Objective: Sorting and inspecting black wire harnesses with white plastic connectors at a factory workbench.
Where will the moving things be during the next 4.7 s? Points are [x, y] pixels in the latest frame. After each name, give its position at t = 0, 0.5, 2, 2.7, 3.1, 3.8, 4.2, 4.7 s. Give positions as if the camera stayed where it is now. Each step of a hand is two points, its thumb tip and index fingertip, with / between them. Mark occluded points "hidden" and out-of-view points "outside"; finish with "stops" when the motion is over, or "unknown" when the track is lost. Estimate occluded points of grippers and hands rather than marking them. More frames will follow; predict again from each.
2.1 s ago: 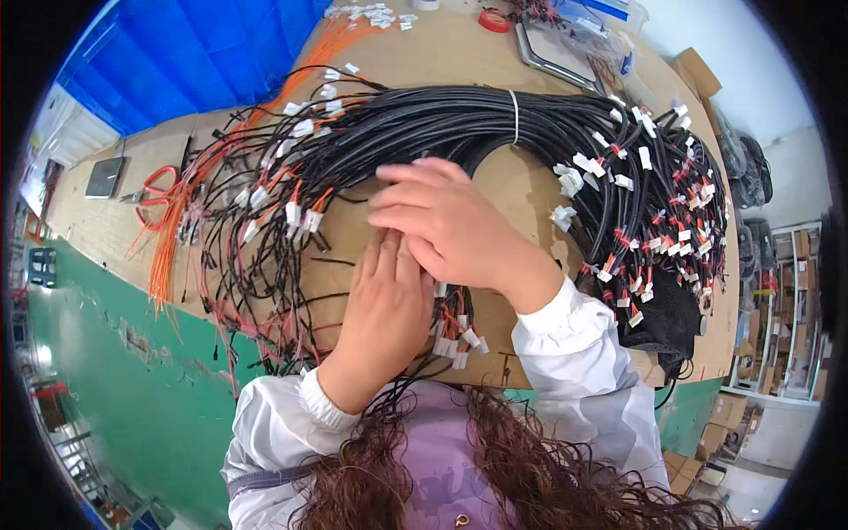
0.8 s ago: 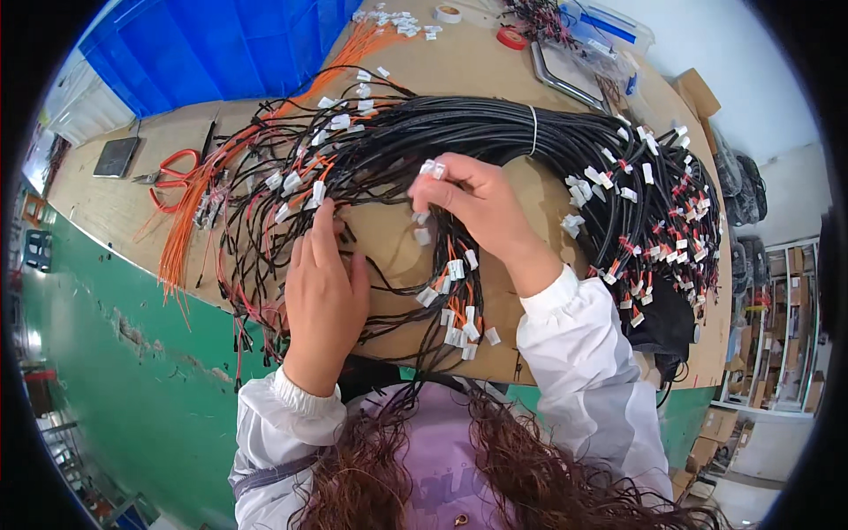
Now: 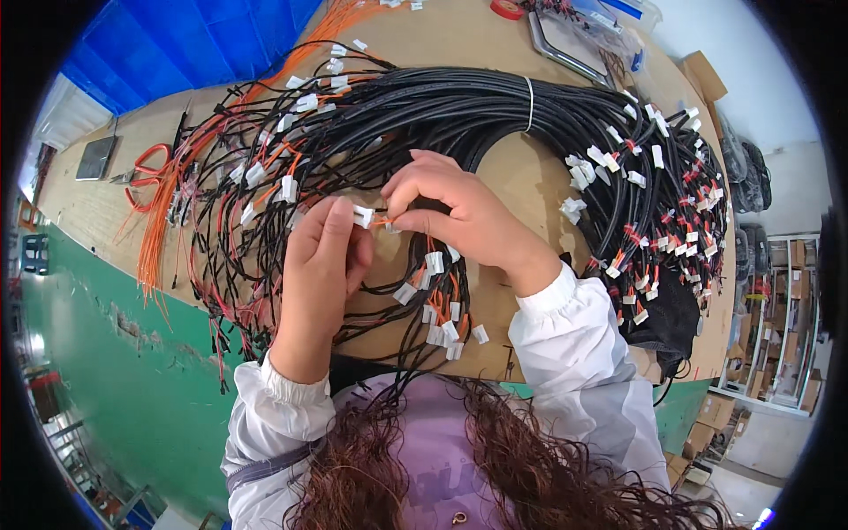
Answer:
black wire harness with white connectors: [363, 216] [375, 235] [390, 287] [390, 287] [390, 287] hidden hidden hidden
black wire harness with white connectors: hidden hidden [313, 237] [305, 234] [309, 236] [328, 241] [353, 294] [338, 288]
left hand: [338, 197]/[365, 223] [324, 285]/[321, 264] [289, 234]/[275, 224] [289, 227]/[295, 237] [294, 230]/[309, 233] [326, 248]/[325, 242] [295, 274]/[284, 259] [312, 245]/[312, 238]
right hand: [397, 226]/[400, 219] [395, 238]/[411, 232] [360, 213]/[341, 207] [349, 230]/[355, 214] [359, 231]/[362, 217] [365, 240]/[369, 235] [375, 288]/[367, 282] [348, 228]/[345, 211]

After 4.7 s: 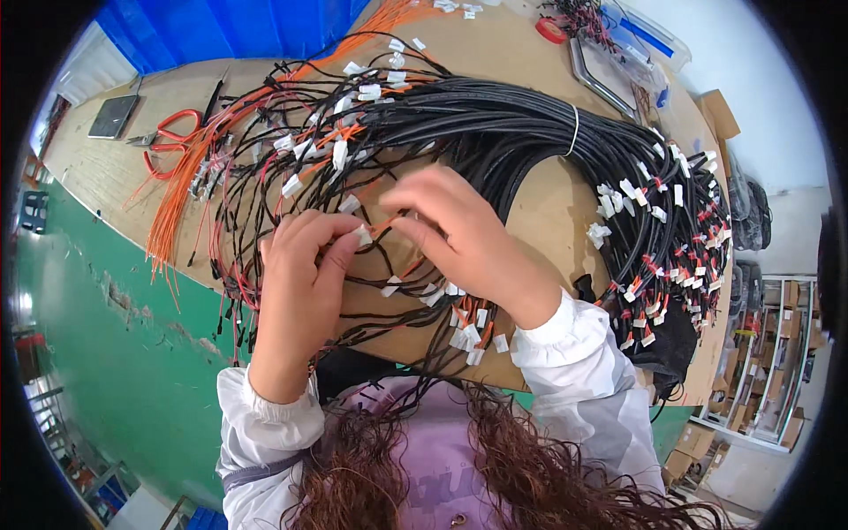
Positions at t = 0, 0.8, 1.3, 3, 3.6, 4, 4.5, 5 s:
black wire harness with white connectors: [362, 236] [411, 289] stops
black wire harness with white connectors: [350, 204] [376, 225] [384, 238] [358, 252] [360, 281] [372, 303] stops
black wire harness with white connectors: hidden hidden hidden hidden [345, 160] [335, 150] [362, 240] [368, 223]
left hand: [354, 239]/[353, 232] [361, 235]/[360, 221] [390, 253]/[378, 249] [347, 259]/[353, 234] [345, 279]/[363, 260] [334, 175]/[322, 145] [347, 247]/[354, 225] [336, 219]/[351, 225]
right hand: [395, 227]/[395, 209] [405, 215]/[396, 198] [412, 225]/[420, 217] [411, 234]/[431, 228] [413, 241]/[428, 234] [413, 192]/[423, 200] [405, 211]/[405, 192] [417, 232]/[431, 226]

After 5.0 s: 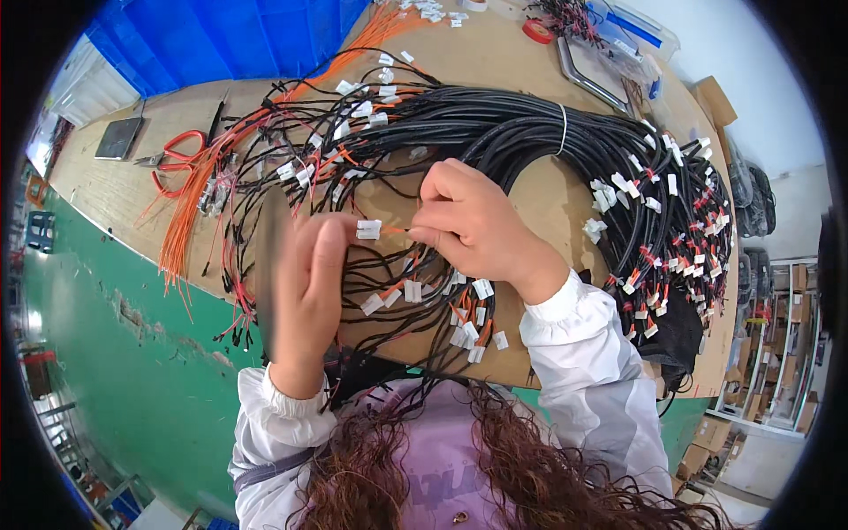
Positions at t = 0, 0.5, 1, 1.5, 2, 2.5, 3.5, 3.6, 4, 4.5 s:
black wire harness with white connectors: [368, 229] [380, 309] [380, 309] [380, 309] [380, 309] [380, 309] [380, 309] hidden hidden hidden
black wire harness with white connectors: hidden [308, 174] [320, 190] [357, 185] [358, 216] [351, 242] [373, 257] [377, 267] stops
left hand: [338, 227]/[353, 232] [284, 213]/[276, 193] [285, 202]/[273, 197] [310, 177]/[303, 156] [346, 203]/[355, 198] [346, 254]/[335, 230] [352, 269]/[361, 242] [376, 281]/[371, 251] [379, 278]/[376, 239] [366, 281]/[339, 236]
right hand: [416, 236]/[429, 230] [397, 199]/[411, 189] [388, 200]/[401, 196] [401, 232]/[417, 223] [415, 253]/[433, 243] [409, 257]/[391, 248] [403, 234]/[398, 215] [413, 239]/[404, 223] [416, 249]/[413, 231] [375, 199]/[391, 184]

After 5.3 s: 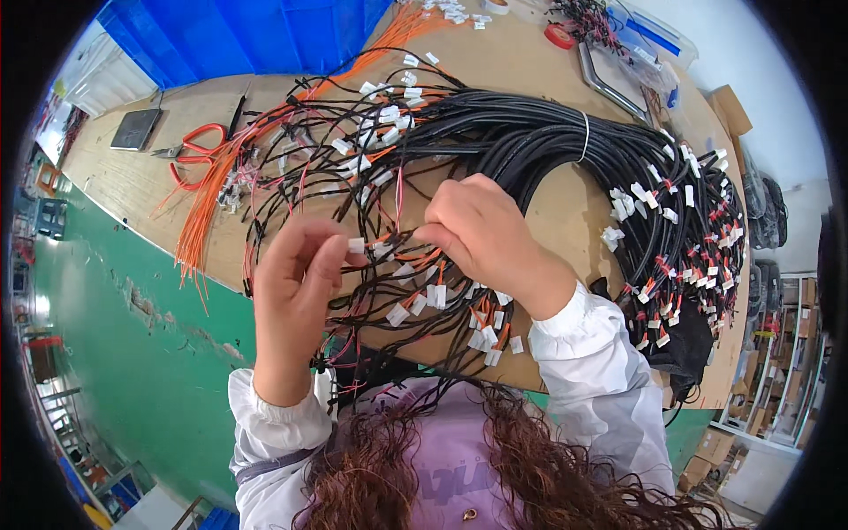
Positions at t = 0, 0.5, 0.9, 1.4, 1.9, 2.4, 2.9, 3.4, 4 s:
black wire harness with white connectors: [355, 245] [366, 268] [370, 276] [374, 286] [379, 296] [379, 296] [379, 296] [379, 296] hidden
black wire harness with white connectors: hidden hidden hidden hidden hidden [412, 167] [404, 177] [377, 212] [382, 217]
left hand: [343, 242]/[344, 236] [344, 249]/[351, 232] [381, 258]/[383, 248] [376, 235]/[367, 205] [359, 226]/[344, 232] [377, 217]/[342, 232] [352, 185]/[341, 216] [369, 212]/[361, 207] [358, 211]/[384, 217]
right hand: [413, 236]/[442, 225] [420, 255]/[433, 245] [409, 171]/[421, 146] [419, 206]/[423, 192] [413, 208]/[431, 204] [415, 192]/[433, 197] [433, 213]/[436, 223] [425, 241]/[424, 232] [434, 216]/[419, 215]

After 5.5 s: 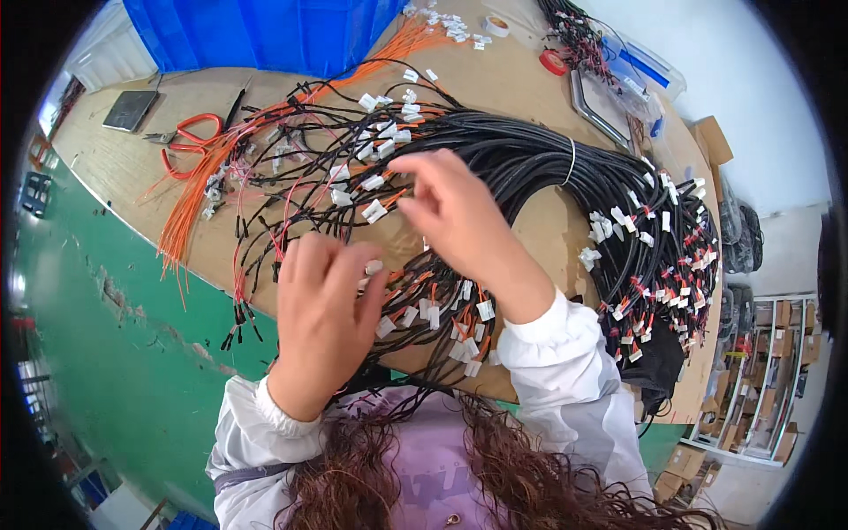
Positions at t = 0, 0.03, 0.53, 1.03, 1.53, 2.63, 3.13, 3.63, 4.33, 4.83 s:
black wire harness with white connectors: [374, 211] [374, 211] [387, 221] [407, 264] [407, 264] hidden hidden hidden hidden hidden
black wire harness with white connectors: [341, 197] [341, 197] [341, 197] [343, 205] [355, 226] [395, 251] hidden hidden hidden hidden
black wire harness with white connectors: hidden hidden hidden hidden [372, 183] [411, 188] [393, 199] [405, 241] [399, 236] [399, 236]
black wire harness with white connectors: hidden hidden hidden hidden hidden hidden hidden hidden [383, 135] [383, 199]
left hand: [373, 271]/[373, 257] [378, 270]/[379, 255] [378, 224]/[386, 241] [330, 228]/[325, 212] [346, 230]/[341, 221] [361, 208]/[376, 184] [393, 203]/[399, 204] [383, 278]/[373, 229] [391, 283]/[373, 246] [371, 257]/[363, 230]
right hand: [399, 205]/[400, 189] [396, 204]/[395, 186] [422, 222]/[430, 215] [385, 227]/[385, 211] [388, 241]/[393, 231] [423, 201]/[435, 189] [429, 198]/[427, 175] [413, 230]/[425, 221] [411, 180]/[402, 155] [419, 219]/[426, 209]

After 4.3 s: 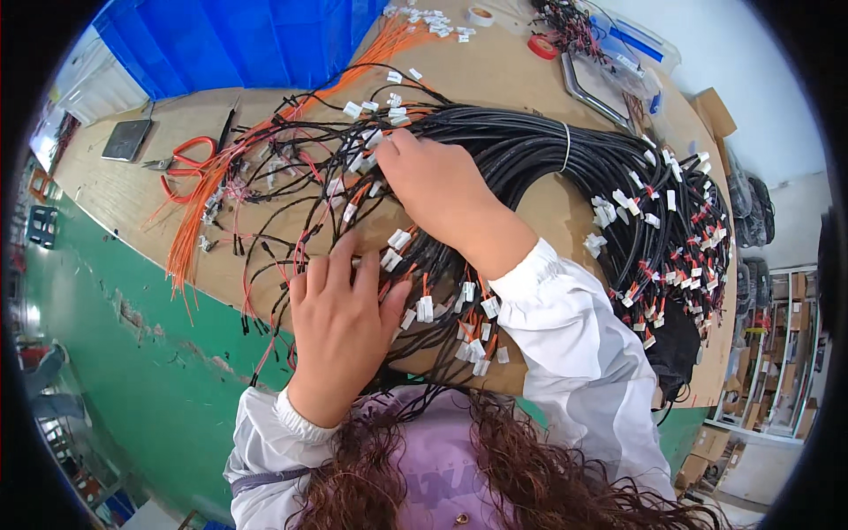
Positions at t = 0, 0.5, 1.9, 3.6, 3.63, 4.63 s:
black wire harness with white connectors: [375, 139] [379, 204] [365, 227] [359, 228] [359, 228] hidden
left hand: [394, 286]/[373, 251] [372, 262]/[362, 237] [400, 291]/[403, 251] [392, 290]/[389, 255] [389, 287]/[386, 253] [415, 279]/[414, 264]
right hand: [407, 181]/[396, 157] [416, 220]/[422, 211] [402, 223]/[406, 206] [389, 218]/[386, 209] [388, 217]/[383, 208] [419, 197]/[409, 180]

